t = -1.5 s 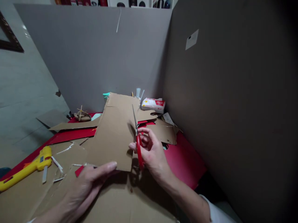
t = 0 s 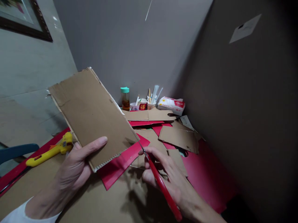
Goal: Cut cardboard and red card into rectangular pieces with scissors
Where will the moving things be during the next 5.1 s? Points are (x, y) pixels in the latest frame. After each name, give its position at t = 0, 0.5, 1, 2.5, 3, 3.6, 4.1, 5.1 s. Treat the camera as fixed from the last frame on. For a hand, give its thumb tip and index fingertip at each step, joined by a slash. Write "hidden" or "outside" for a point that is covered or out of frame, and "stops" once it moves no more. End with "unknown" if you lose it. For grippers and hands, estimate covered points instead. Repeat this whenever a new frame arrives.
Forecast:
red-handled scissors: (150, 162) (150, 161) (152, 162) (152, 165) (151, 167) (153, 166) stops
rectangular brown cardboard piece: (92, 118) (95, 119) hidden (110, 133) (107, 129) (111, 134) (115, 137) (117, 142)
right hand: (140, 172)/(141, 162) (138, 171)/(142, 162) (143, 167)/(150, 172) (138, 165)/(148, 175) (139, 171)/(145, 173) (142, 167)/(154, 178) (139, 169)/(150, 177) (140, 162)/(153, 178)

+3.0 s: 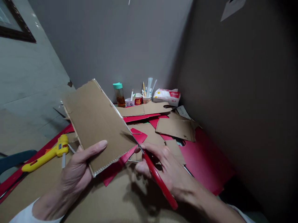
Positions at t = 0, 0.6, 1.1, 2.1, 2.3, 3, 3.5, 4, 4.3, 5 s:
rectangular brown cardboard piece: (98, 126) (103, 131) (107, 134) (110, 138) (110, 138) (110, 148) (109, 151) (109, 152) (111, 154) (111, 157)
left hand: (109, 144)/(104, 128) (112, 146)/(108, 131) (114, 148)/(110, 132) (119, 153)/(112, 135) (112, 147)/(110, 132) (112, 145)/(112, 133) (115, 149)/(112, 136) (116, 149)/(111, 137) (118, 152)/(112, 139) (118, 153)/(112, 139)
right hand: (134, 165)/(141, 165) (136, 160)/(149, 169) (134, 162)/(145, 168) (134, 155)/(149, 169) (134, 154)/(150, 167) (131, 162)/(139, 170) (131, 160)/(146, 172) (133, 158)/(151, 172) stops

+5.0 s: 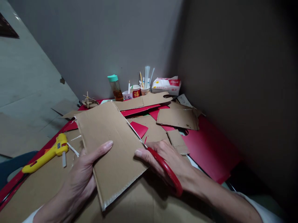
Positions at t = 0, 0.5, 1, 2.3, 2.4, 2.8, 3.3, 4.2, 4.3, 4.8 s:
rectangular brown cardboard piece: (111, 152) (112, 153) (111, 154) (112, 154) (111, 154) (115, 157) (115, 157) (120, 160) (120, 159) (123, 160)
left hand: (118, 148)/(111, 134) (119, 147)/(113, 135) (120, 148)/(113, 134) (121, 153)/(112, 136) (122, 153)/(112, 136) (123, 150)/(110, 133) (123, 151)/(112, 135) (126, 154)/(114, 138) (125, 156)/(112, 139) (130, 161)/(115, 139)
right hand: (134, 150)/(154, 165) (133, 150)/(153, 164) (133, 159)/(139, 161) (131, 153)/(146, 163) (132, 151)/(149, 164) (132, 150)/(150, 162) (134, 147)/(150, 162) (136, 144)/(151, 160) stops

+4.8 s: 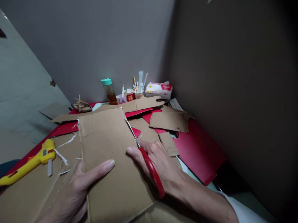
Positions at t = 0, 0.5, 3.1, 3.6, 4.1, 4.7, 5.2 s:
red-handled scissors: (143, 154) (144, 151) (151, 137) (153, 120) hidden hidden hidden
rectangular brown cardboard piece: (114, 165) (117, 165) hidden (80, 136) (109, 158) (99, 148) (99, 148)
right hand: (127, 149)/(142, 162) (129, 146)/(140, 162) (138, 128)/(148, 145) (152, 131)/(151, 126) (120, 166)/(108, 152) (150, 139)/(141, 137) (155, 151)/(152, 157)

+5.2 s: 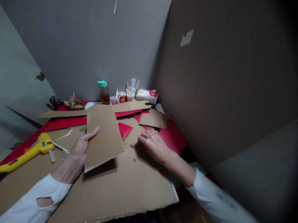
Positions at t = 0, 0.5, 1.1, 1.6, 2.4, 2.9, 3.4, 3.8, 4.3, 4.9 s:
red-handled scissors: hidden hidden hidden hidden hidden hidden (134, 152) (143, 114) (135, 128) (146, 119)
rectangular brown cardboard piece: (103, 136) (107, 139) (118, 145) (113, 146) (110, 141) (111, 143) (112, 145) (98, 143) (109, 161) (109, 127)
left hand: (105, 133)/(108, 132) (108, 134)/(108, 129) (117, 140)/(111, 135) (113, 139)/(107, 135) (112, 139)/(97, 134) (112, 140)/(99, 133) (110, 139)/(107, 132) (100, 134)/(99, 125) (111, 152)/(114, 141) (117, 143)/(121, 145)
right hand: (144, 140)/(141, 144) (163, 163)/(154, 162) (129, 113)/(123, 118) (131, 122)/(125, 126) (128, 128)/(125, 129) (121, 142)/(112, 143) (122, 157)/(108, 141) (136, 123)/(135, 115) (129, 135)/(131, 125) (136, 119)/(142, 116)

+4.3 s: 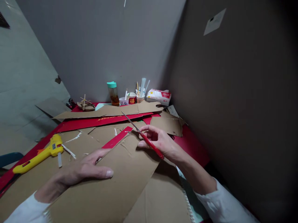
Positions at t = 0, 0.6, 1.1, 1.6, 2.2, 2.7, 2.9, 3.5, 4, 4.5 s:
red-handled scissors: (144, 137) (157, 126) (136, 161) (135, 173) stops
rectangular brown cardboard piece: (112, 180) (114, 135) (37, 116) (50, 117) (61, 122) (81, 123) (88, 115) (96, 115) (104, 117) (105, 119)
red card piece with brown back: (117, 139) (117, 139) (117, 139) (117, 139) (118, 120) (101, 137) (91, 141) (94, 141) (97, 135) (98, 138)
left hand: (115, 168)/(120, 151) (123, 155)/(128, 156) (53, 120)/(47, 125) (83, 130)/(76, 127) (96, 132)/(90, 129) (119, 160)/(126, 149) (120, 157)/(125, 149) (119, 152)/(120, 136) (112, 146)/(109, 131) (116, 148)/(113, 133)
right hand: (136, 147)/(139, 134) (146, 127)/(152, 123) (145, 161)/(140, 159) (139, 145)/(128, 142) (144, 119)/(141, 118) (131, 130)/(127, 124) (130, 134)/(122, 127) (130, 134)/(123, 127) (131, 131)/(136, 118) (130, 133)/(132, 127)

